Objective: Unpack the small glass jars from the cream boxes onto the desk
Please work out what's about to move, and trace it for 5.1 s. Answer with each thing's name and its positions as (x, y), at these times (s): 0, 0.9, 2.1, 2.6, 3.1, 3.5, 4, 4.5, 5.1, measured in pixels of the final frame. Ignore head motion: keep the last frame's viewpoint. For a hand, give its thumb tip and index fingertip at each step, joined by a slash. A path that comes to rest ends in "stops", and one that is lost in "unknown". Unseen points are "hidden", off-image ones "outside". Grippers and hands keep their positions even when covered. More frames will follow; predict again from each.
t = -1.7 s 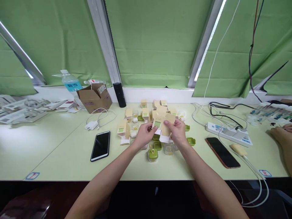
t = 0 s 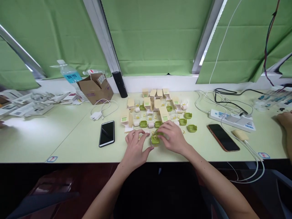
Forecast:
green square lid: (156, 139) (159, 131) (163, 109) (156, 110) (158, 113) (157, 114) (157, 111) (156, 109) (139, 100)
pale pink cylindrical insert: hidden (156, 133) (161, 112) (158, 111) (160, 113) (159, 113) (160, 111) (165, 107) (157, 113)
left hand: (151, 145)/(150, 135) (156, 146)/(152, 138) (162, 116)/(161, 107) (159, 114)/(158, 106) (157, 114)/(159, 109) (154, 114)/(158, 110) (156, 112)/(158, 109) (157, 112)/(156, 105) (142, 103)/(137, 97)
right hand: (159, 133)/(157, 134) (163, 128)/(163, 130) (164, 106)/(165, 109) (161, 115)/(156, 109) (161, 115)/(157, 110) (160, 115)/(156, 110) (161, 114)/(159, 109) (163, 109)/(163, 105) (158, 115)/(156, 112)

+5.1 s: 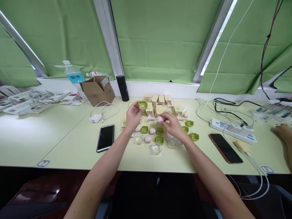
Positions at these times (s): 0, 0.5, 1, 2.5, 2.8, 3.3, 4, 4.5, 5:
green square lid: (142, 105) (139, 105) (139, 105) (158, 118) (161, 117) (159, 119) (158, 120) (158, 120) (146, 111)
pale pink cylindrical insert: (160, 119) (152, 121) (152, 124) stops
left hand: (145, 109)/(140, 102) (142, 107)/(137, 102) (142, 108)/(137, 102) (160, 124)/(158, 113) (154, 116)/(157, 116) (157, 118)/(155, 124) (156, 115)/(157, 120) (159, 119)/(162, 118) (146, 110)/(146, 109)
right hand: (160, 121)/(158, 118) (154, 123)/(152, 120) (152, 120)/(150, 117) (161, 123)/(157, 117) (161, 122)/(162, 112) (160, 123)/(159, 114) (159, 124)/(159, 116) (160, 121)/(157, 121) (162, 119)/(161, 120)

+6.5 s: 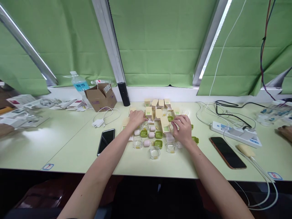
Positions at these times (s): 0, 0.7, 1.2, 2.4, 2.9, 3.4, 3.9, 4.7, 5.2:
cream box with green label: (147, 103) (147, 103) (147, 103) (147, 103) (147, 103) (149, 102) (153, 102) (158, 125) (164, 123)
left hand: (147, 120)/(144, 121) (149, 119)/(145, 122) (141, 119)/(143, 121) (145, 108)/(145, 104) (152, 103)/(151, 100) (152, 102)/(150, 102) (151, 106)/(149, 102) (153, 123)/(153, 118) (160, 133)/(159, 118)
right hand: (174, 122)/(170, 123) (173, 123)/(170, 124) (174, 122)/(171, 123) (175, 122)/(172, 122) (173, 122)/(170, 123) (174, 122)/(171, 122) (173, 123)/(171, 117) (161, 131)/(163, 117) (160, 129)/(170, 121)

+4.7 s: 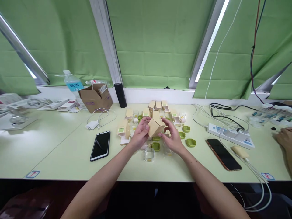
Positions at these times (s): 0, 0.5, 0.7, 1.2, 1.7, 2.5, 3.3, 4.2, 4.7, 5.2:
cream box with green label: (156, 127) (161, 125) (158, 129) (155, 129) (156, 128) (157, 128) (157, 127) (148, 119) (146, 121) (156, 123)
small clear glass jar: hidden hidden hidden hidden hidden hidden hidden (160, 150) (161, 159) (161, 160)
green square lid: hidden hidden hidden hidden hidden hidden hidden (161, 145) (161, 155) (161, 156)
left hand: (150, 125)/(151, 120) (158, 136)/(157, 120) (154, 134)/(157, 121) (148, 132)/(159, 123) (152, 134)/(158, 122) (154, 132)/(158, 126) (154, 131)/(162, 123) (149, 125)/(144, 112) (150, 122)/(143, 112) (150, 122)/(151, 115)
right hand: (159, 133)/(161, 119) (157, 132)/(167, 123) (154, 134)/(161, 124) (159, 133)/(160, 120) (167, 127)/(171, 118) (171, 129)/(162, 127) (160, 128)/(159, 130) (162, 141)/(165, 143) (162, 153)/(163, 154) (163, 127)/(159, 125)

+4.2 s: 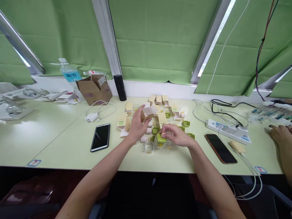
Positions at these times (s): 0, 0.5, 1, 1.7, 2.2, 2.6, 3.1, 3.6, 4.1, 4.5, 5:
cream box with green label: (149, 113) (146, 114) (156, 116) (163, 115) (161, 117) (163, 115) (165, 114) (164, 115) (163, 116) (162, 118) (160, 113)
small clear glass jar: (160, 143) (160, 151) stops
green square lid: (161, 138) (160, 148) stops
left hand: (149, 118)/(145, 106) (151, 116)/(144, 106) (150, 115)/(151, 109) (158, 126)/(155, 112) (158, 128)/(154, 116) (159, 126)/(154, 115) (159, 126)/(154, 115) (158, 125)/(156, 115) (156, 124)/(154, 113) (163, 130)/(158, 115) (155, 118)/(152, 121)
right hand: (162, 134)/(165, 136) (161, 146)/(162, 147) (163, 121)/(159, 119) (164, 118)/(162, 116) (162, 121)/(162, 116) (164, 118)/(163, 116) (166, 118)/(166, 116) (165, 118)/(165, 117) (163, 119)/(163, 118) (165, 119)/(164, 118) (169, 115)/(169, 114)

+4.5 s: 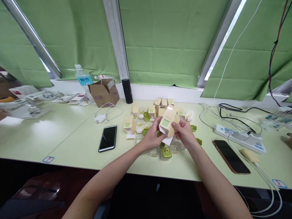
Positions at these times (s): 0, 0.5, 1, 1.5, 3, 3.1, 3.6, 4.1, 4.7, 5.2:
cream box with green label: (169, 122) (167, 116) (159, 109) stops
small clear glass jar: (166, 157) (166, 157) (166, 157) (166, 157) (166, 150) (166, 146) (156, 129) (144, 151) stops
green square lid: (166, 153) (166, 153) (166, 153) (166, 153) (169, 147) (169, 143) (172, 120) (173, 121) (172, 119) (161, 119)
pale pink cylindrical insert: hidden hidden hidden hidden hidden hidden (168, 123) (169, 123) (168, 122) (159, 121)
left hand: (169, 134)/(164, 118) (161, 121)/(158, 124) (157, 109)/(155, 111) (150, 110)/(150, 112) (166, 153)/(167, 137) (166, 150)/(166, 134) (157, 133)/(156, 120) (140, 155)/(143, 146) (151, 127)/(152, 114) (162, 125)/(162, 116)
right hand: (172, 122)/(170, 121) (176, 119)/(176, 118) (182, 116)/(181, 118) (183, 117)/(181, 119) (172, 146)/(172, 149) (172, 142)/(172, 145) (173, 117)/(174, 120) (176, 118)/(177, 120) (173, 117)/(174, 120) (166, 118)/(166, 118)

